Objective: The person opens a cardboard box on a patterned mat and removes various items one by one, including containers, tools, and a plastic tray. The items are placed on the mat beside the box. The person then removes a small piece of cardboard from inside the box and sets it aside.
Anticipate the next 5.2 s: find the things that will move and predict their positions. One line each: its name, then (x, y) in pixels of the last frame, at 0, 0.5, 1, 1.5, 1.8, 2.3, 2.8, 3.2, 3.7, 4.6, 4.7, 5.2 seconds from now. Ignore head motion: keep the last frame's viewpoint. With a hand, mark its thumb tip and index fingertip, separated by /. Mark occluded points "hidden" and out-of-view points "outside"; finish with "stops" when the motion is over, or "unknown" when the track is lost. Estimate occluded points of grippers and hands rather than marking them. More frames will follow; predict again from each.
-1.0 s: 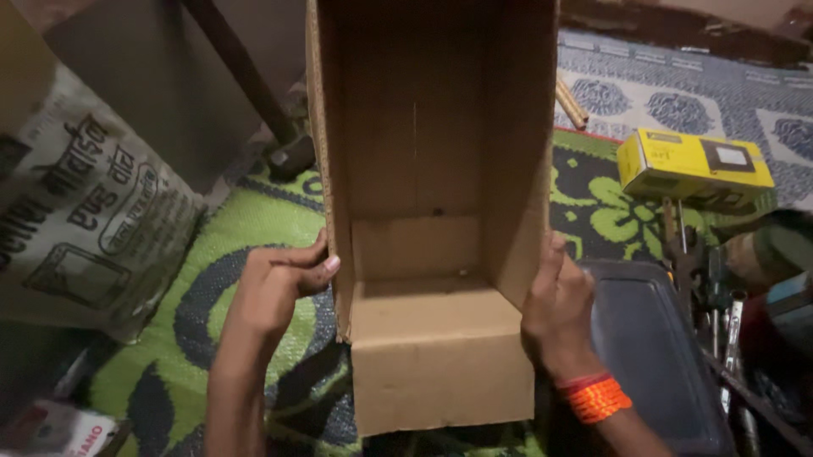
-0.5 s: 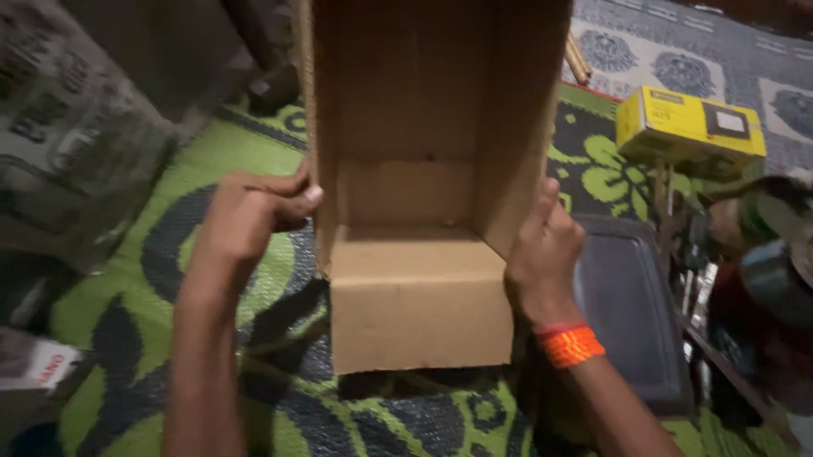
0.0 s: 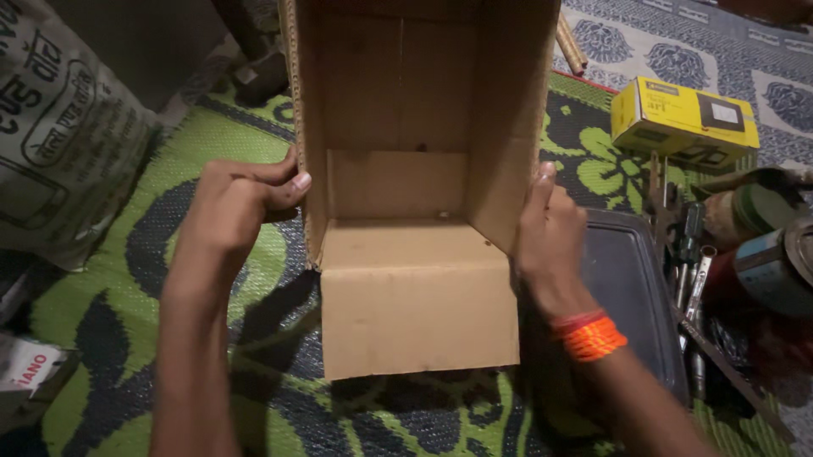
open brown cardboard box: (417, 124) (415, 116) (410, 111) (411, 102) (420, 89) (421, 106) (419, 135) (419, 161) (418, 136) (421, 87) (419, 79) (418, 73)
left hand: (300, 182)/(308, 163) (305, 177)/(311, 169) (303, 176)/(304, 167) (303, 176)/(302, 169) (306, 188)/(307, 174) (309, 202)/(310, 178) (312, 202)/(302, 173) (309, 201)/(303, 166) (307, 191)/(298, 164) (309, 172)/(311, 160) (307, 171)/(311, 174) (323, 177)/(308, 223)
right hand: (544, 168)/(527, 213) (551, 95)/(540, 111) (526, 98)/(531, 129) (520, 111)/(528, 105) (520, 118)/(533, 111) (526, 131)/(540, 150) (531, 130)/(538, 159) (534, 133)/(539, 155) (528, 111)/(527, 140) (527, 99)/(532, 103) (524, 95)/(529, 95) (527, 80)/(528, 107)

